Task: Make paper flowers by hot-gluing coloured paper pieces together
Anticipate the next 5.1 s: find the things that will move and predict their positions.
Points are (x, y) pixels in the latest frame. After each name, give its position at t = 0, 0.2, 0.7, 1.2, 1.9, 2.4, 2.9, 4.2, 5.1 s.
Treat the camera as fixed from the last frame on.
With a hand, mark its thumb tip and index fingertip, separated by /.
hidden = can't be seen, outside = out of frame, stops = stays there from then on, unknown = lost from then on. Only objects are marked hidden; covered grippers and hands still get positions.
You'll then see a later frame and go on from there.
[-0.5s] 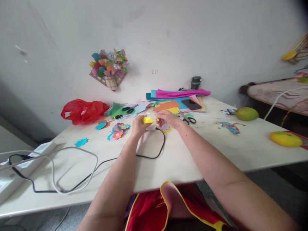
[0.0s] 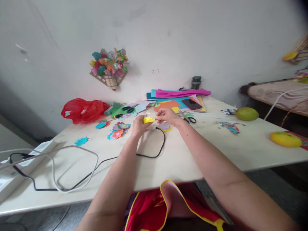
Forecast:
yellow folded paper piece: (148, 120) (148, 120) (148, 120) (149, 120) (148, 120) (149, 120) (149, 121) (163, 118) (164, 118)
left hand: (152, 122)/(147, 116) (152, 122)/(147, 117) (152, 122)/(147, 116) (152, 123)/(147, 116) (150, 122)/(147, 115) (152, 123)/(148, 116) (152, 123)/(148, 117) (162, 117)/(160, 112) (158, 112)/(155, 108)
right hand: (154, 119)/(158, 116) (153, 119)/(155, 116) (153, 122)/(154, 120) (154, 121)/(154, 119) (154, 122)/(154, 119) (154, 124)/(156, 121) (158, 125)/(161, 124) (169, 106)/(173, 106) (166, 108)/(168, 112)

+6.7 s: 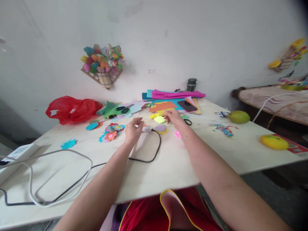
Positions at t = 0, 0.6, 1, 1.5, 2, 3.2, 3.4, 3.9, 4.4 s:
right hand: (163, 110)/(164, 115) (160, 114)/(162, 116) (162, 114)/(162, 114) (163, 113)/(162, 115) (163, 109)/(165, 116) (162, 113)/(162, 115) (160, 114)/(164, 118) (161, 115)/(164, 118) (163, 117)/(165, 119)

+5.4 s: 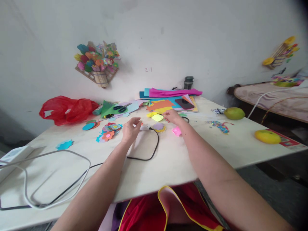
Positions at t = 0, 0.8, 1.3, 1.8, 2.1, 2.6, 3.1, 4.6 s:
left hand: (141, 122)/(140, 119) (141, 123)/(140, 119) (140, 123)/(140, 119) (140, 123)/(140, 120) (140, 123)/(140, 120) (141, 123)/(141, 121) (141, 124)/(141, 122) (156, 134)/(157, 129)
right hand: (164, 117)/(161, 116) (165, 122)/(165, 122) (165, 122)/(165, 125) unknown

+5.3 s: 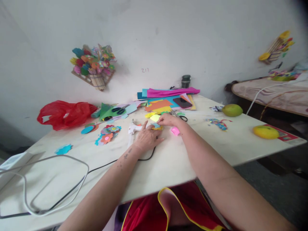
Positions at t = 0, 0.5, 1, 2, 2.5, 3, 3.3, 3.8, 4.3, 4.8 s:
lilac paper flower cutout: hidden hidden hidden (156, 123) (154, 118) (150, 113) (148, 111) (139, 118) (125, 114) (125, 119)
white hot glue gun: (134, 129) (134, 129) (134, 129) (134, 129) (134, 129) (134, 129) (133, 129) (132, 129) (132, 129) (147, 115)
left hand: (163, 139)/(162, 134) (157, 134)/(159, 132) (157, 133)/(157, 130) (159, 133)/(157, 131) (159, 134)/(158, 131) (148, 121)/(151, 125) (140, 116)/(147, 122) (137, 119)/(136, 122) (125, 116)/(122, 118) (126, 119)/(124, 121)
right hand: (160, 125)/(158, 125) (160, 125)/(158, 125) (161, 125)/(158, 125) (157, 124)/(157, 125) (159, 118)/(158, 120) (155, 111)/(154, 111) (153, 110)/(151, 111) (148, 117)/(144, 117) (142, 130)/(137, 125) (146, 120)/(149, 118)

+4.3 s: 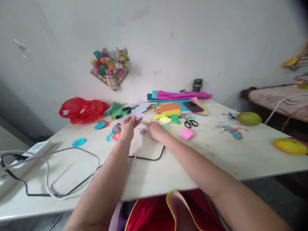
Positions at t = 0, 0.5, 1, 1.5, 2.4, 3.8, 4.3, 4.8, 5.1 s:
lilac paper flower cutout: (137, 114) (136, 119) (143, 123) stops
white hot glue gun: (142, 128) (158, 116) (160, 114) (158, 115) stops
left hand: (136, 115)/(133, 117) (136, 119)/(135, 121) (143, 125)/(142, 125) stops
right hand: (151, 131)/(146, 125) (156, 122)/(158, 119) (158, 122)/(162, 123) (156, 124)/(160, 124) stops

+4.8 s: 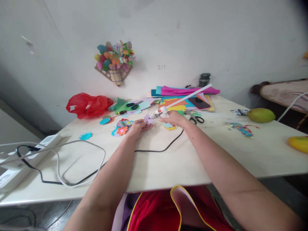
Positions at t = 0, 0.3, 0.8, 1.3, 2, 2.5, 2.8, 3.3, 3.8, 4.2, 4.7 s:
lilac paper flower cutout: (148, 119) (148, 119) (148, 119) (148, 120) (148, 119) (148, 119) (145, 116) (140, 110) (144, 111) (145, 112) (145, 114)
white hot glue gun: (161, 112) (161, 111) (161, 112) (162, 111) (162, 111) (163, 110) (166, 109) (152, 122) (152, 123) (152, 122) (166, 105)
left hand: (149, 122)/(148, 121) (148, 122)/(147, 121) (148, 122)/(148, 121) (148, 122)/(148, 121) (148, 121)/(147, 121) (148, 121)/(148, 121) (145, 119)/(144, 119) (140, 114)/(139, 114) (143, 115)/(141, 116) stops
right hand: (160, 120)/(163, 120) (160, 121)/(164, 121) (160, 121)/(163, 121) (161, 119)/(163, 119) (161, 120)/(164, 120) (161, 117)/(164, 118) (162, 115)/(165, 114) (159, 125)/(155, 121) (158, 125)/(155, 122) (160, 124)/(156, 120) (166, 112)/(168, 110)

